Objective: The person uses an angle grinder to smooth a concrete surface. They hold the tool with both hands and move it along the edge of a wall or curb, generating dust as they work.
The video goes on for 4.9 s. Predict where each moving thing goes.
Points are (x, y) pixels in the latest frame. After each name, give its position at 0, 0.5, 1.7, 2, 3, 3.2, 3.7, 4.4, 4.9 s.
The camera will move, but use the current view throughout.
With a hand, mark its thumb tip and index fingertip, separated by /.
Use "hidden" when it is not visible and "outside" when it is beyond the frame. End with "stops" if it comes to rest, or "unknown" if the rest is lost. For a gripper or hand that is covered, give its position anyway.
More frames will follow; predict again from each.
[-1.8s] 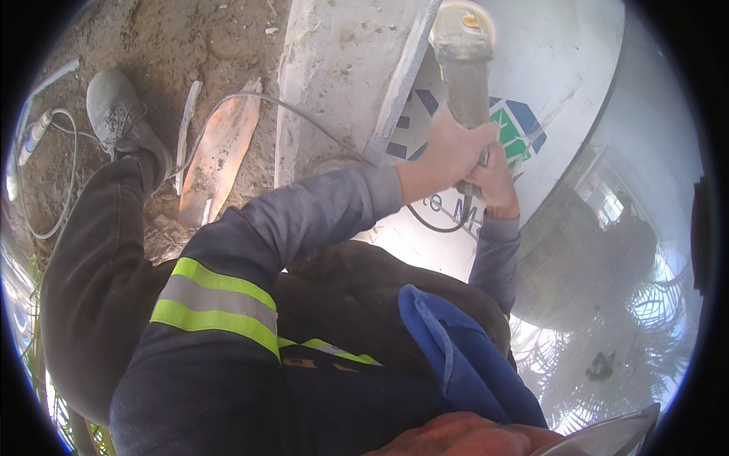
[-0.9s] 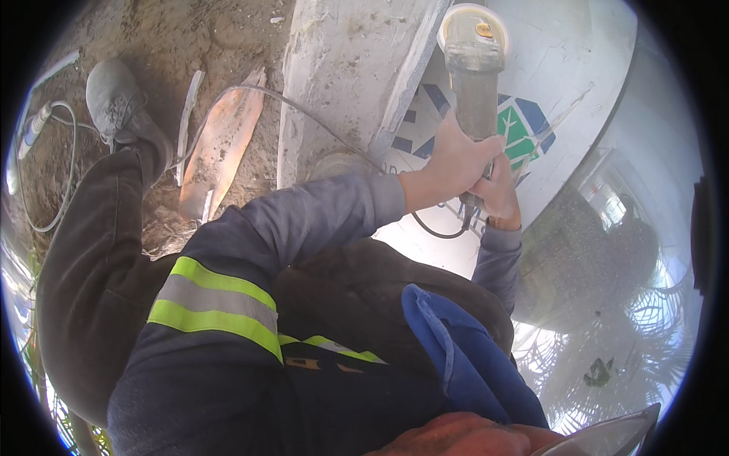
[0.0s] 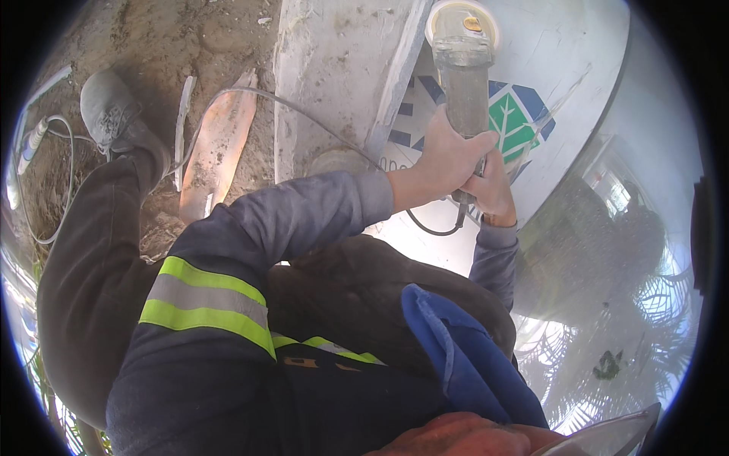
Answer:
dusty corded angle grinder: (466, 87) (456, 55) (462, 86) (454, 61) (459, 83) (460, 89) (457, 80) (453, 78) (451, 73)
left hand: (492, 133)/(474, 114) (485, 101)/(468, 88) (489, 133)/(473, 117) (486, 104)/(466, 92) (489, 130)/(469, 110) (489, 136)/(470, 116) (486, 128)/(465, 111) (482, 127)/(461, 109) (478, 122)/(459, 104)
right hand: (453, 170)/(453, 145) (449, 143)/(444, 125) (449, 173)/(447, 143) (449, 147)/(444, 127) (449, 170)/(449, 146) (449, 176)/(447, 147) (448, 168)/(447, 147) (443, 167)/(443, 144) (442, 163)/(441, 141)

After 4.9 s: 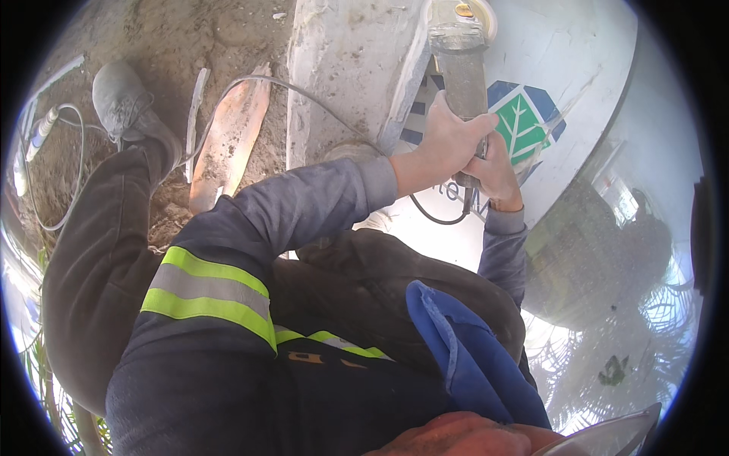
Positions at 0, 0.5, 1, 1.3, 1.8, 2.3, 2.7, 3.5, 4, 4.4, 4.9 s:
dusty corded angle grinder: (464, 72) (465, 90) (463, 101) (459, 83) (466, 112) (459, 82) (467, 115) (465, 117) (459, 99) (461, 106) (459, 120)
left hand: (490, 120)/(471, 103) (490, 139)/(473, 119) (489, 148)/(474, 128) (484, 131)/(468, 116) (489, 154)/(473, 135) (487, 130)/(469, 113) (490, 159)/(472, 135) (488, 161)/(471, 136) (484, 146)/(466, 124) (485, 152)/(467, 130) (482, 165)/(466, 143)
right hand: (454, 161)/(453, 139) (450, 176)/(452, 153) (448, 184)/(449, 160) (445, 172)/(445, 152) (452, 191)/(456, 162) (448, 172)/(448, 151) (452, 196)/(456, 160) (450, 196)/(453, 164) (448, 185)/(449, 159) (448, 187)/(449, 165) (445, 199)/(447, 173)

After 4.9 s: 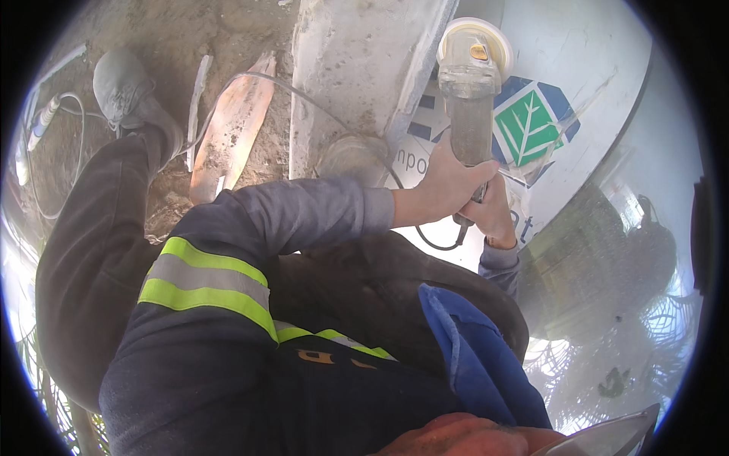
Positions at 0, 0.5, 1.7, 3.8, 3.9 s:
dusty corded angle grinder: (470, 115) (464, 87) (464, 110) (459, 120) (459, 116)
left hand: (494, 163)/(477, 139) (491, 137)/(475, 119) (488, 160)/(473, 136) (483, 172)/(468, 147) (483, 168)/(468, 143)
right hand: (454, 196)/(456, 170) (449, 176)/(450, 152) (446, 194)/(450, 168) (442, 203)/(448, 180) (441, 200)/(447, 176)

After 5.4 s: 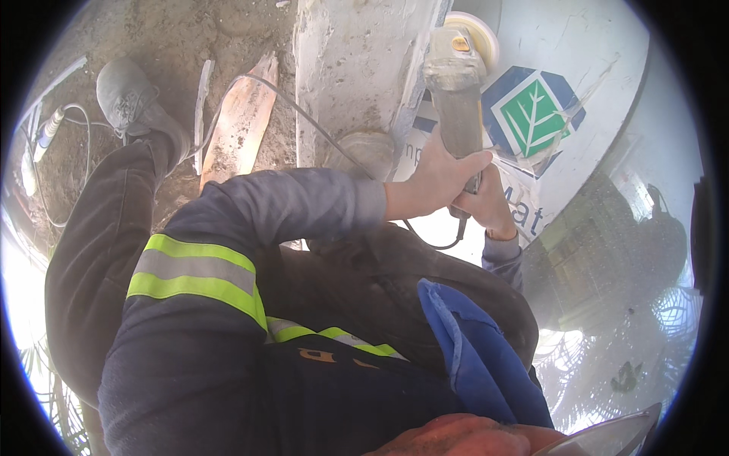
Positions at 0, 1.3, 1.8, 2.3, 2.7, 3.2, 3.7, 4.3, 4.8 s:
dusty corded angle grinder: (458, 107) (462, 130) (464, 131) (459, 113) (463, 141) (455, 113) (463, 145) (458, 151) (456, 155)
left hand: (486, 156)/(472, 135) (487, 178)/(469, 150) (486, 181)/(467, 150) (484, 164)/(466, 133) (484, 191)/(466, 160) (480, 163)/(463, 138) (482, 197)/(465, 166) (480, 202)/(464, 170) (476, 205)/(464, 180)
right hand: (448, 194)/(449, 172) (448, 210)/(449, 188) (449, 212)/(452, 190) (448, 201)/(450, 182) (449, 222)/(452, 201) (443, 201)/(445, 184) (446, 226)/(449, 207) (444, 229)/(447, 207) (442, 236)/(443, 210)

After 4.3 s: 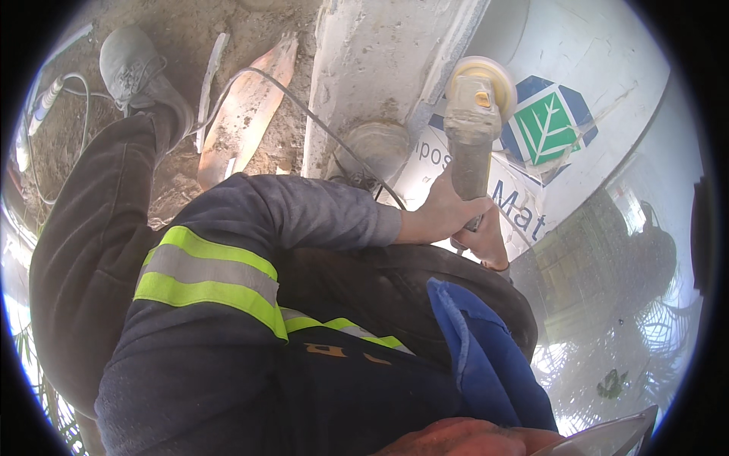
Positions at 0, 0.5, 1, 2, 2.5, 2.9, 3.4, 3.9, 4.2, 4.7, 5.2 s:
dusty corded angle grinder: (470, 152) (468, 155) (462, 158) (473, 126) (473, 134) (468, 139) (467, 129) (465, 132) (462, 132) (461, 139) (460, 144)
left hand: (488, 204)/(473, 171) (484, 206)/(473, 181) (480, 212)/(475, 189) (493, 179)/(482, 158) (492, 187)/(480, 165) (487, 195)/(477, 172) (488, 182)/(477, 161) (484, 186)/(474, 165) (481, 189)/(472, 166) (479, 195)/(471, 173) (479, 200)/(472, 177)
right hand: (450, 227)/(453, 205) (447, 233)/(449, 208) (444, 234)/(448, 211) (455, 211)/(455, 192) (456, 218)/(457, 197) (453, 221)/(453, 202) (451, 213)/(454, 191) (448, 216)/(449, 195) (446, 217)/(448, 197) (443, 222)/(445, 200) (445, 225)/(446, 204)

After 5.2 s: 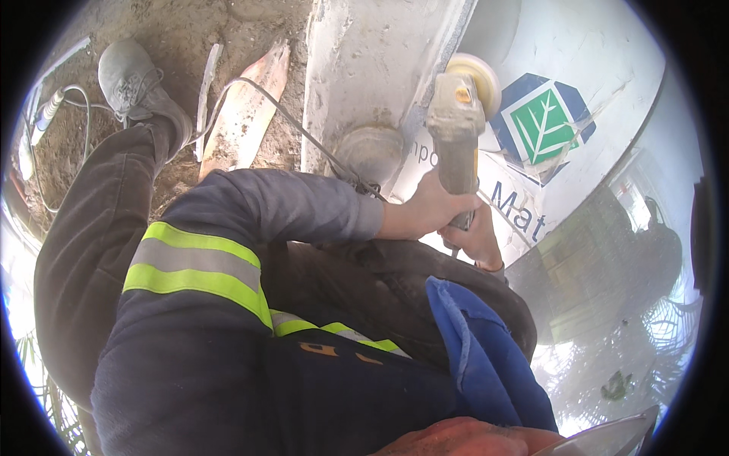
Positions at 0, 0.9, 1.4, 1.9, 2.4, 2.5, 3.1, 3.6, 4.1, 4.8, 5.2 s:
dusty corded angle grinder: (456, 145) (452, 155) (451, 145) (446, 141) (446, 161) (438, 153) (444, 155) (435, 154) (444, 155) (438, 158) (448, 124)
left hand: (476, 201)/(469, 178) (474, 210)/(467, 189) (471, 201)/(462, 177) (468, 197)/(465, 180) (465, 214)/(463, 196) (460, 210)/(459, 193) (463, 211)/(463, 195) (457, 211)/(456, 193) (461, 213)/(462, 198) (456, 216)/(459, 201) (467, 182)/(468, 167)
right hand: (442, 228)/(443, 207) (438, 234)/(441, 213) (439, 227)/(439, 209) (433, 225)/(435, 201) (433, 240)/(436, 211) (430, 238)/(431, 212) (432, 236)/(436, 209) (428, 234)/(431, 208) (429, 235)/(433, 208) (425, 240)/(432, 203) (436, 213)/(443, 173)

